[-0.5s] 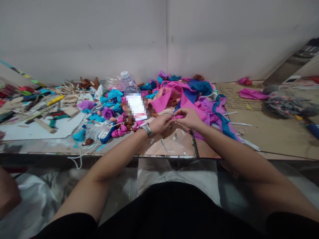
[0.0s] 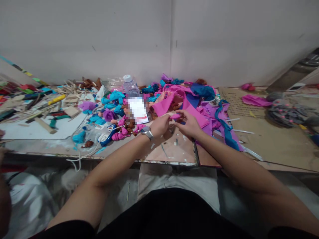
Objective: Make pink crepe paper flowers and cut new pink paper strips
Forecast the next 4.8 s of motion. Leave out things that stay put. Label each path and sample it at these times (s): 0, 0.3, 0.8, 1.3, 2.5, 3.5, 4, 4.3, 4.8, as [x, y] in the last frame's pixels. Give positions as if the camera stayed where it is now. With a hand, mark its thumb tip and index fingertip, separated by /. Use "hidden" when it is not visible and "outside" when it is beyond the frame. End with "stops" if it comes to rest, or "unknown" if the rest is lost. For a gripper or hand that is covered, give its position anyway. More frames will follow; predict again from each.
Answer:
pink crepe paper flower: [175, 117] [161, 112] [166, 112] [164, 114] [164, 113] [162, 111] [159, 110] [159, 107] [160, 109]
thin roll of white tape: hidden [168, 125] [173, 126] [174, 122] [174, 119] [168, 119] [170, 121] [168, 122] [167, 124]
left hand: [168, 121]/[170, 121] [163, 112]/[165, 117] [176, 124]/[171, 113] [172, 118]/[173, 115] [172, 118]/[166, 113] [173, 121]/[166, 110] [169, 113]/[164, 111] [169, 112]/[161, 116] [169, 115]/[166, 113]
right hand: [175, 123]/[174, 113] [171, 130]/[170, 129] [173, 127]/[176, 128] [178, 124]/[178, 126] [170, 120]/[171, 114] [171, 122]/[168, 113] [167, 129]/[168, 112] [168, 132]/[168, 112] [171, 122]/[169, 116]

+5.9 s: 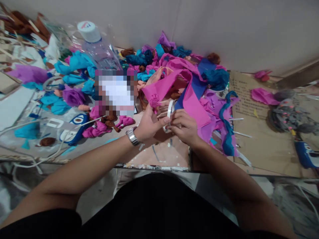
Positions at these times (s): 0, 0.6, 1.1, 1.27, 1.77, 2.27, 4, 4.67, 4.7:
pink crepe paper flower: [154, 102] [156, 101] [153, 98] [153, 97] [153, 97] hidden [160, 104] [160, 101] [160, 101]
thin roll of white tape: [169, 116] [166, 117] [165, 115] [165, 114] [164, 114] [165, 115] [165, 124] [163, 121] [163, 121]
left hand: [170, 119]/[165, 103] [170, 120]/[165, 102] [167, 109]/[163, 105] [163, 106]/[161, 107] [160, 99]/[161, 111] unknown
right hand: [166, 128]/[171, 127] [169, 127]/[170, 126] [171, 125]/[169, 124] [170, 125]/[169, 123] [171, 125]/[168, 123] [167, 128]/[168, 123] [166, 138]/[173, 110] unknown

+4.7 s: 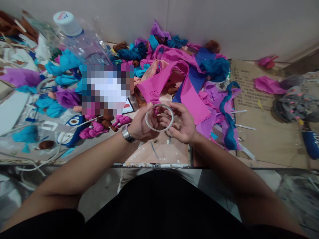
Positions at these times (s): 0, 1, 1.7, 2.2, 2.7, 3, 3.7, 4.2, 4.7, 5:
pink crepe paper flower: [154, 97] hidden [150, 99] [150, 100] [150, 100] [149, 101] [155, 108] [160, 109] [154, 104] [153, 105]
thin roll of white tape: [159, 118] [163, 120] [165, 119] [165, 119] [164, 122] [165, 122] [168, 126] [169, 122] [165, 118] [165, 118]
right hand: [168, 129]/[171, 105] [162, 138]/[164, 104] [167, 132]/[164, 106] [170, 127]/[164, 106] [174, 122]/[164, 108] [177, 118]/[167, 107] [181, 108]/[174, 104] [174, 111]/[171, 110] [174, 115]/[170, 106] [171, 118]/[167, 109]

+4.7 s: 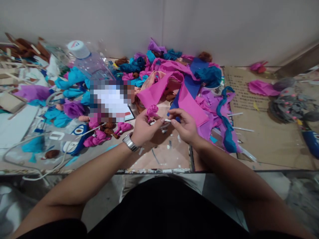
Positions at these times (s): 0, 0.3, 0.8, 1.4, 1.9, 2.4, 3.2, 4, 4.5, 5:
pink crepe paper flower: [153, 112] [152, 112] [156, 119] [161, 121] [165, 123] [164, 121] [150, 106] [170, 117] [165, 116] [162, 122]
left hand: [166, 119]/[159, 120] [164, 118]/[158, 119] [162, 120]/[157, 124] [162, 124]/[157, 126] [162, 125]/[160, 127] [163, 123]/[159, 126] [161, 110]/[155, 114] [166, 122]/[170, 117] [164, 120]/[165, 121] [162, 127]/[165, 119]
right hand: [171, 120]/[168, 113] [169, 123]/[165, 115] [166, 119]/[166, 116] [165, 121]/[165, 112] [165, 121]/[164, 117] [167, 121]/[165, 121] [171, 124]/[173, 115] unknown

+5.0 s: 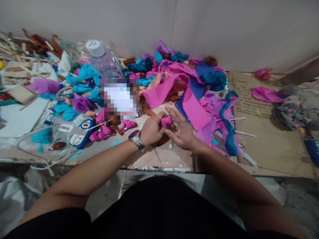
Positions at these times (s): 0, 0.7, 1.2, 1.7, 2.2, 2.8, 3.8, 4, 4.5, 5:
pink crepe paper flower: [166, 121] [167, 123] [173, 119] [173, 116] [172, 116] [171, 118] [170, 107] [171, 106] [174, 111] [174, 112]
left hand: [166, 126]/[169, 119] [167, 127]/[171, 120] [170, 123]/[170, 122] [170, 121]/[171, 115] [169, 116]/[169, 115] [169, 118]/[168, 116] [168, 112]/[163, 111] [169, 113]/[164, 111] [172, 118]/[168, 115] [172, 118]/[168, 117]
right hand: [165, 133]/[172, 108] [167, 128]/[170, 110] [171, 123]/[177, 103] [176, 116]/[181, 103] [172, 121]/[178, 106] [173, 118]/[179, 104] [174, 119]/[176, 114] [170, 120]/[171, 117] stops

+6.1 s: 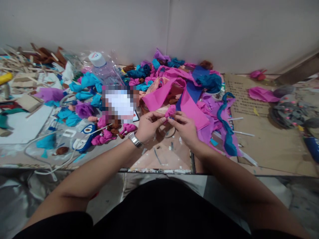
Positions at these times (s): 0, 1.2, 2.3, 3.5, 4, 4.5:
pink crepe paper flower: [170, 112] [172, 116] [173, 119] [171, 119] stops

